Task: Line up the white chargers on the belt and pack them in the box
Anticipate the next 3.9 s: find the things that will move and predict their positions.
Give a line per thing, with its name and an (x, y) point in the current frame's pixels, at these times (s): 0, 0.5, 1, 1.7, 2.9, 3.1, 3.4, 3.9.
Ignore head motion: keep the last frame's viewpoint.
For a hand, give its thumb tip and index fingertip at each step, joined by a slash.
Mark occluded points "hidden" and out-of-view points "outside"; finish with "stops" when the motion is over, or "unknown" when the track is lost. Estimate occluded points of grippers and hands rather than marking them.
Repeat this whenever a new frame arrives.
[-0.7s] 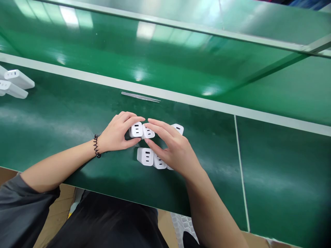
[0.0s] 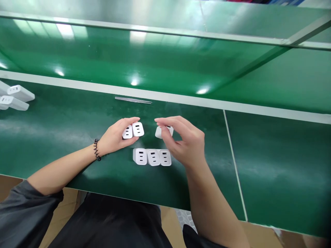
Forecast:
white charger: (127, 132) (129, 135) (129, 135) (125, 141) hidden hidden (35, 102) (35, 102)
white charger: (138, 129) (138, 134) (139, 133) (132, 137) (45, 91) (45, 96) stops
white charger: (164, 132) (167, 130) (161, 130) (143, 137) (53, 90) stops
left hand: (136, 138)/(139, 120) (135, 142)/(139, 128) (136, 140)/(137, 127) (140, 147)/(142, 124) (58, 86)/(46, 77) (60, 89)/(45, 72) (137, 172)/(140, 132) (152, 165)/(158, 146)
right hand: (166, 125)/(155, 123) (169, 125)/(164, 116) (159, 138)/(152, 121) (142, 145)/(137, 125) (151, 122)/(144, 119) (151, 123)/(144, 119) (167, 147)/(150, 133) (162, 160)/(144, 141)

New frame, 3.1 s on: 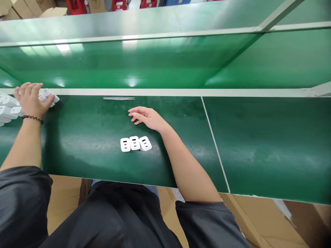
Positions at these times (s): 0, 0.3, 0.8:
left hand: (59, 97)/(47, 85) (122, 154)/(120, 121) (136, 149)/(138, 131)
right hand: (132, 115)/(128, 113) (144, 131)/(132, 123) (142, 143)/(129, 130)

